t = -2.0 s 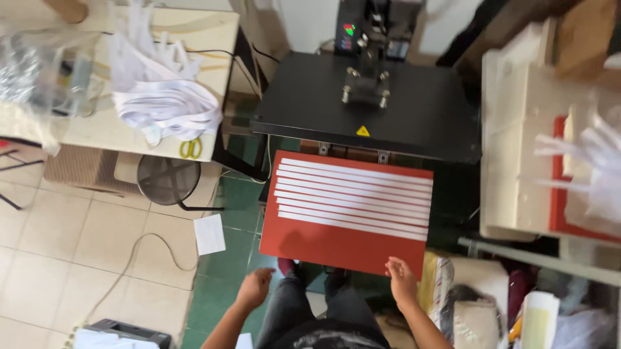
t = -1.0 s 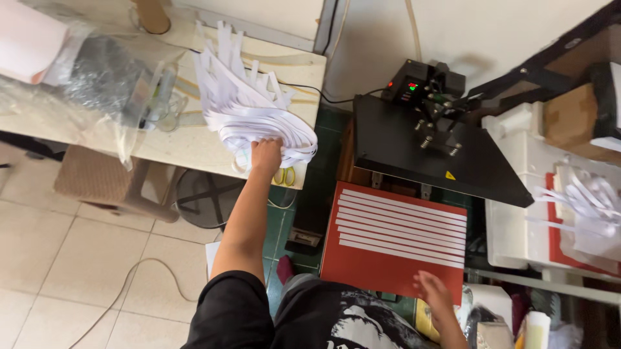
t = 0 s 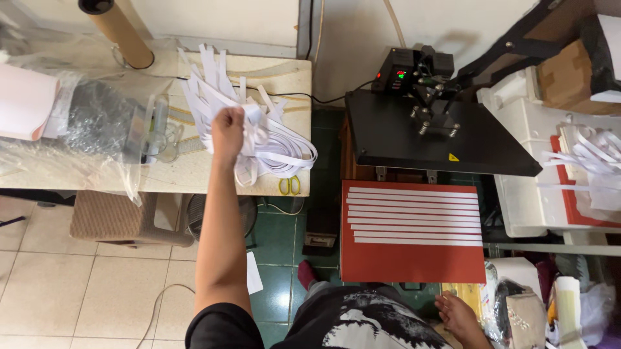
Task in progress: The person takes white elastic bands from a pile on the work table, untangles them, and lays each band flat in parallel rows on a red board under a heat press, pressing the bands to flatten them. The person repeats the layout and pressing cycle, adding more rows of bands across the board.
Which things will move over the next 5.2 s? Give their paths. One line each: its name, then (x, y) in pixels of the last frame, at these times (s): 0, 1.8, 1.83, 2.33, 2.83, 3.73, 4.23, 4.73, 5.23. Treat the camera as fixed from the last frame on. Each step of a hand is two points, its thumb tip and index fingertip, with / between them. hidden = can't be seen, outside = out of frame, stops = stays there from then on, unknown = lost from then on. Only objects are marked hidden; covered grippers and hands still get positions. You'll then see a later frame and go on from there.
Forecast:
white elastic band: (248, 116) hidden hidden hidden (260, 147) (311, 190) (310, 185) (308, 181) (315, 181)
right hand: (446, 288)/(439, 287) (426, 322)/(421, 322) (425, 323)/(420, 323) (421, 317)/(419, 315) (396, 258)/(395, 256) (318, 192)/(315, 189) (316, 202)/(315, 185) (321, 196)/(317, 184) (327, 192)/(320, 187)

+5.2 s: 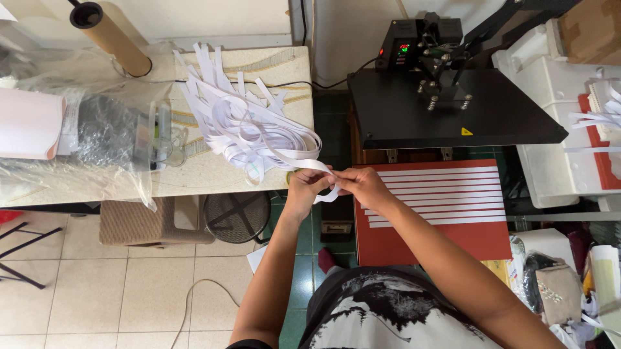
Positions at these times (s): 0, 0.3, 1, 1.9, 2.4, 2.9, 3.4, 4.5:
white elastic band: (322, 170) (333, 162) (342, 174) (547, 210) (513, 266) (529, 266) (453, 236) (436, 233)
left hand: (334, 179)/(332, 170) (341, 195)/(342, 185) (339, 183)/(343, 184) (231, 120)/(230, 122) (495, 299)/(493, 287) (424, 254)/(413, 256) (384, 233)/(380, 236) (371, 232)/(363, 235)
right hand: (335, 180)/(328, 175) (344, 171)/(338, 162) (354, 180)/(353, 173) outside (543, 253)/(552, 256) outside (527, 221)/(524, 217) (503, 222)/(505, 222)

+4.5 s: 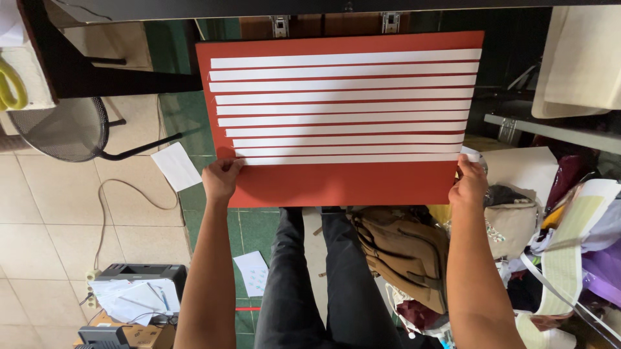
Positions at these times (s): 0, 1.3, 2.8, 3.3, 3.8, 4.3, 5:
white elastic band: hidden hidden outside outside outside outside (356, 178)
left hand: (245, 155)/(238, 158) (112, 143)/(101, 130) outside unknown
right hand: (463, 145)/(467, 144) (359, 165)/(379, 145) (250, 160)/(259, 150) outside outside outside (475, 165)/(473, 169)

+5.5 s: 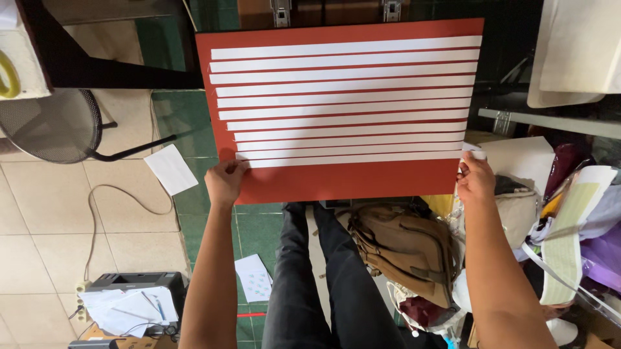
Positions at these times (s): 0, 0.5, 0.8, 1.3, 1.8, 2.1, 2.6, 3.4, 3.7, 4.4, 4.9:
white elastic band: hidden hidden hidden hidden hidden hidden outside outside (380, 294) (391, 180) (355, 169)
left hand: (249, 157)/(242, 158) (249, 159)/(242, 161) (250, 160)/(237, 164) (253, 169)/(243, 158) (198, 166)/(197, 158) (38, 99)/(33, 93) outside unknown
right hand: (466, 142)/(469, 140) (466, 142)/(471, 143) (468, 142)/(471, 143) (442, 164)/(466, 156) (346, 180)/(344, 163) (256, 104)/(258, 86) (228, 138)/(231, 128) outside/(362, 308) outside (576, 164)/(561, 166) (486, 152)/(490, 156)

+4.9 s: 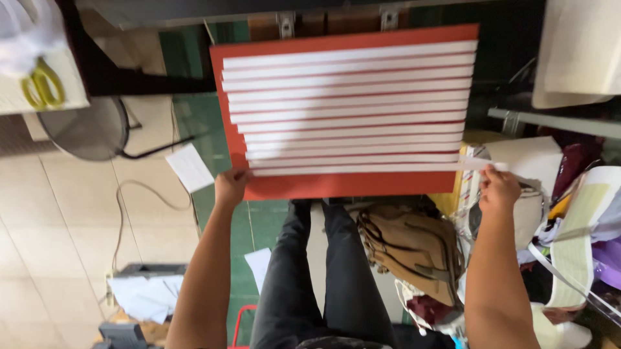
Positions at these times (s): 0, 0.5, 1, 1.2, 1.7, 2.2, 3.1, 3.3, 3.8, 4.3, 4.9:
white elastic band: hidden hidden hidden hidden hidden hidden hidden hidden (9, 2) hidden (282, 206)
left hand: (255, 165)/(250, 164) (255, 168)/(249, 168) (250, 166)/(247, 165) (245, 186)/(236, 176) (142, 177)/(140, 174) (19, 63)/(13, 53) (98, 36)/(105, 34) (90, 35)/(98, 31) outside unknown
right hand: (486, 153)/(490, 157) (477, 150)/(483, 145) (428, 170)/(455, 157) (402, 192)/(415, 179) (417, 170)/(420, 161) (253, 137)/(257, 124) (209, 138)/(214, 125) (164, 112)/(171, 97) (103, 93)/(110, 73) outside outside

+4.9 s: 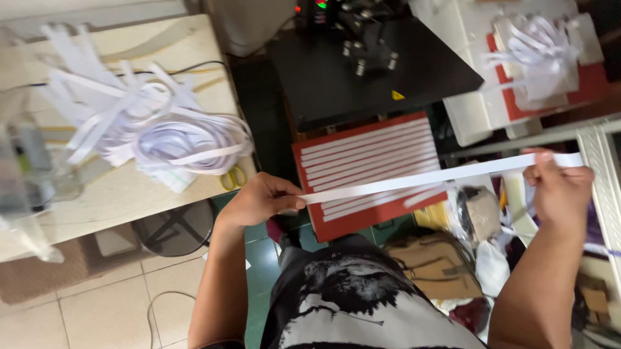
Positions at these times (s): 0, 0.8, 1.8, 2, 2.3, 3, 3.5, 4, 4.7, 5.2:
red board: (369, 176) (369, 176) (369, 176) (369, 176) (369, 176) (369, 176) (370, 172) (362, 148) (363, 133) (361, 132)
white elastic band: (427, 178) (405, 208) (383, 211) (382, 212) stops
left hand: (301, 203)/(302, 200) (335, 224)/(332, 227) (322, 225)/(314, 230) (321, 225)/(314, 231) (321, 226)/(314, 232) (308, 232)/(307, 242) (385, 235)/(380, 228) (377, 205)/(372, 195) (374, 162)/(371, 154) (375, 158)/(371, 152)
right hand: (544, 157)/(530, 160) (475, 174)/(475, 181) (446, 179)/(446, 178) (445, 180)/(445, 179) (447, 181)/(446, 179) (446, 199)/(446, 203) (388, 225)/(385, 224) (385, 193)/(378, 193) (376, 158)/(368, 154) (379, 158)/(370, 150)

